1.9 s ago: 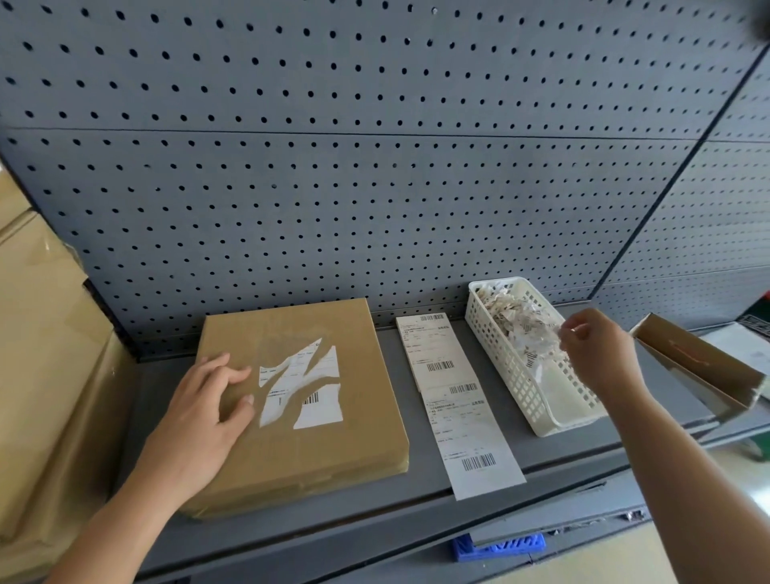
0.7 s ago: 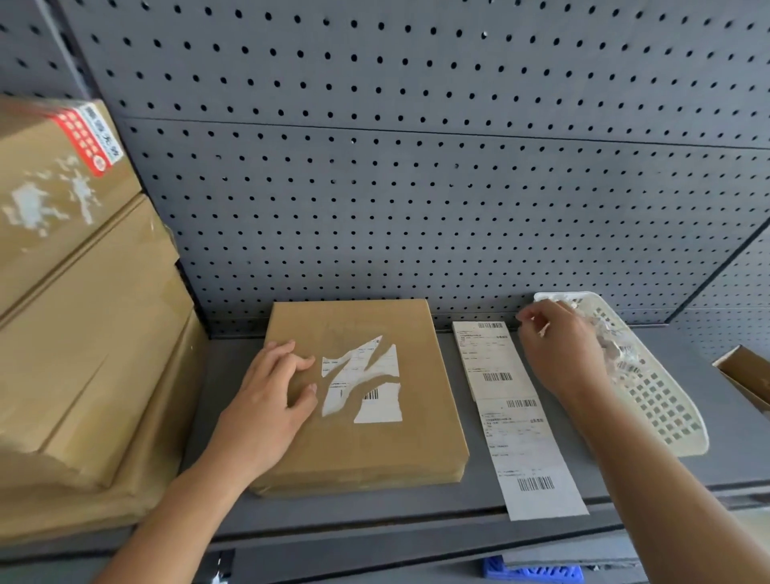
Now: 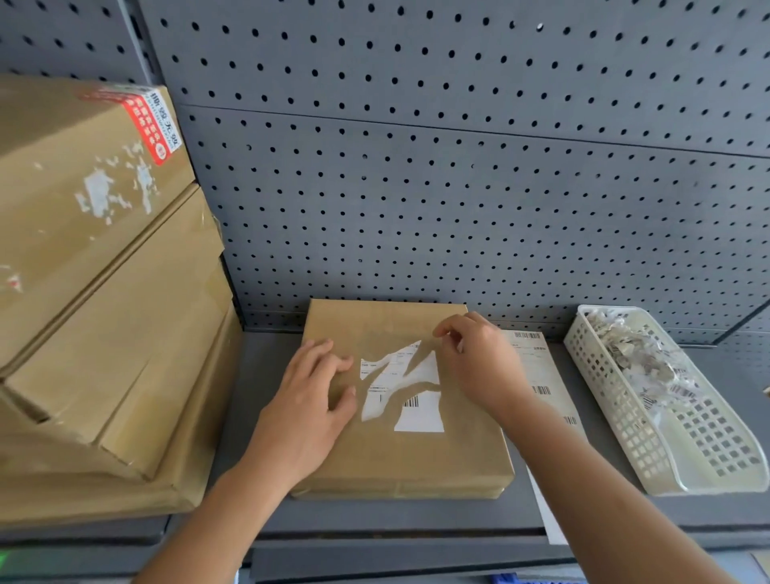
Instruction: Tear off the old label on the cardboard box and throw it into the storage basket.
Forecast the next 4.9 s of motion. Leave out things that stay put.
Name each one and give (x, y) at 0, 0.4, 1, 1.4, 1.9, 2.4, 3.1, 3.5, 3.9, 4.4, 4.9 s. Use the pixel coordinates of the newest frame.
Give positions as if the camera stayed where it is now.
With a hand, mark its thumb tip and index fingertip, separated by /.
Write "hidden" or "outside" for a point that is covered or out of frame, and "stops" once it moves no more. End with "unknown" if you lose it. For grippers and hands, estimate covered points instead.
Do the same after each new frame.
long torn white label piece: (389, 376) (389, 376) (389, 376) (389, 376) (389, 376) (386, 381) (377, 385) (379, 387) (385, 384) (429, 362) (470, 367)
right hand: (452, 336)/(437, 335) (436, 336)/(422, 341) (435, 343)/(418, 350) (431, 343)/(419, 343) (426, 342)/(418, 346) (411, 348)/(409, 348) (392, 363)/(394, 346) (395, 363)/(386, 371) (407, 363)/(397, 369) (442, 352)/(417, 333) (481, 350)/(462, 349)

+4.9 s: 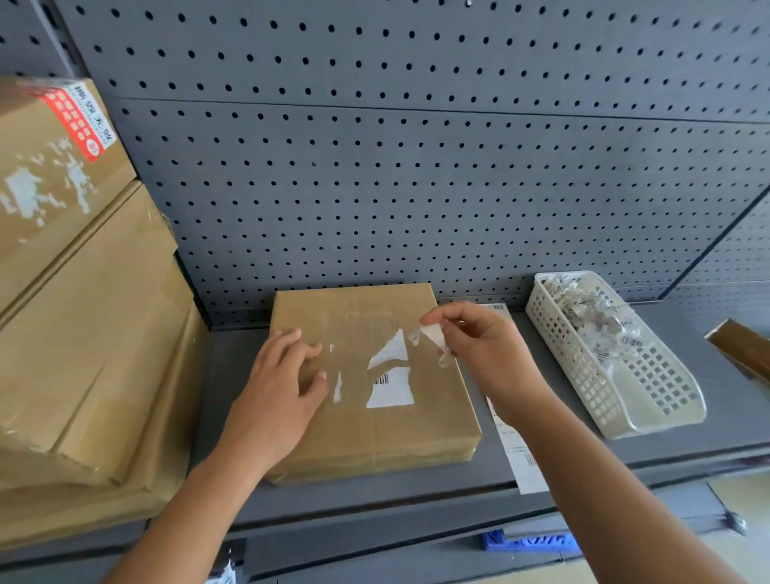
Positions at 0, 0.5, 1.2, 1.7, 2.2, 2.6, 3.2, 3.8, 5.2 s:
long torn white label piece: (433, 338) (470, 330) (650, 297) (619, 338) (616, 324) (609, 317) (611, 324) hidden hidden
right hand: (443, 322)/(424, 322) (491, 350)/(476, 318) (668, 313)/(656, 295) (622, 333)/(613, 329) (627, 322)/(622, 324) (632, 316)/(628, 315) (658, 313)/(651, 295) (480, 317)/(467, 317) (417, 327)/(406, 332)

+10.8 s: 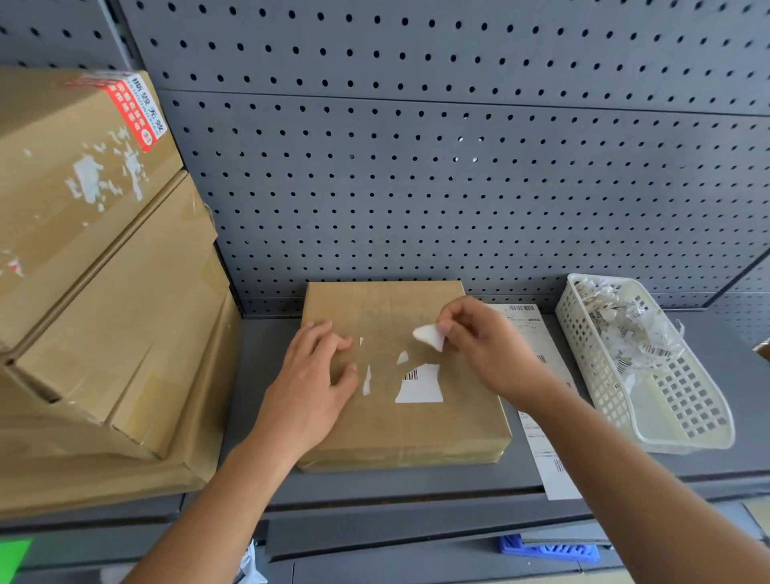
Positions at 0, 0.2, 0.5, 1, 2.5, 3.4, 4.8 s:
triangular white label piece: (430, 336) (439, 324) (413, 352) (405, 370) (405, 358) hidden (405, 358)
right hand: (443, 324)/(440, 330) (453, 317)/(450, 321) (425, 340)/(411, 337) (420, 351)/(407, 360) (425, 349)/(413, 360) (415, 361)/(396, 365) (423, 349)/(411, 360)

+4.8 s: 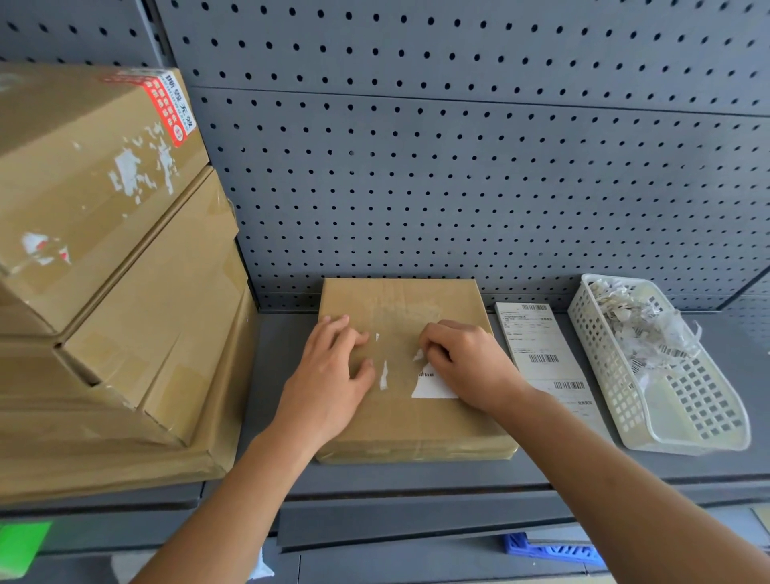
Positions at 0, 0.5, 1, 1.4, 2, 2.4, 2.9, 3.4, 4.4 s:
triangular white label piece: (420, 354) (419, 355) (420, 355) (419, 354) hidden hidden hidden hidden (683, 336)
right hand: (439, 345)/(427, 355) (440, 343)/(422, 352) (443, 346)/(427, 356) (438, 345)/(421, 351) (428, 346)/(419, 350) (428, 352)/(418, 352) (452, 351)/(430, 348) (560, 317)/(570, 323) (685, 336)/(674, 338)

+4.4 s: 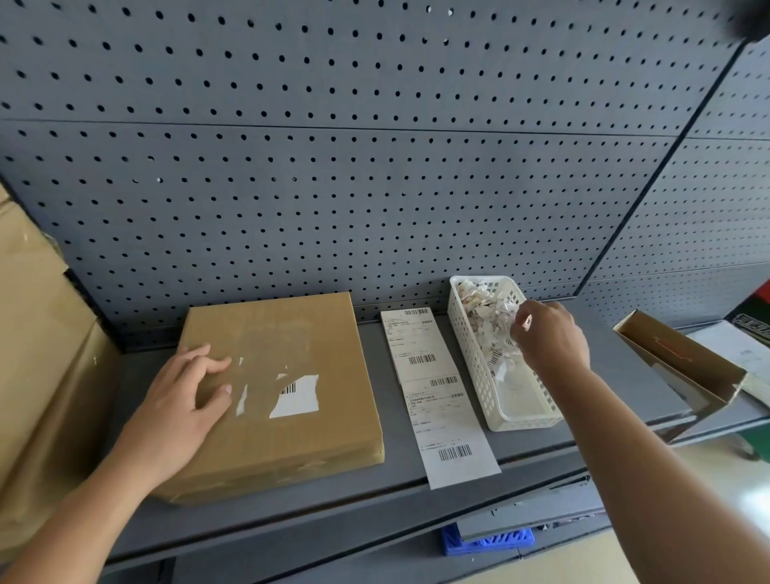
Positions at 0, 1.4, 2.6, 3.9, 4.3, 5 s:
right hand: (526, 322)/(519, 325) (323, 365)/(305, 373) (319, 370)/(308, 381) (329, 375)/(317, 387) (329, 378)/(311, 387) (316, 372)/(315, 379)

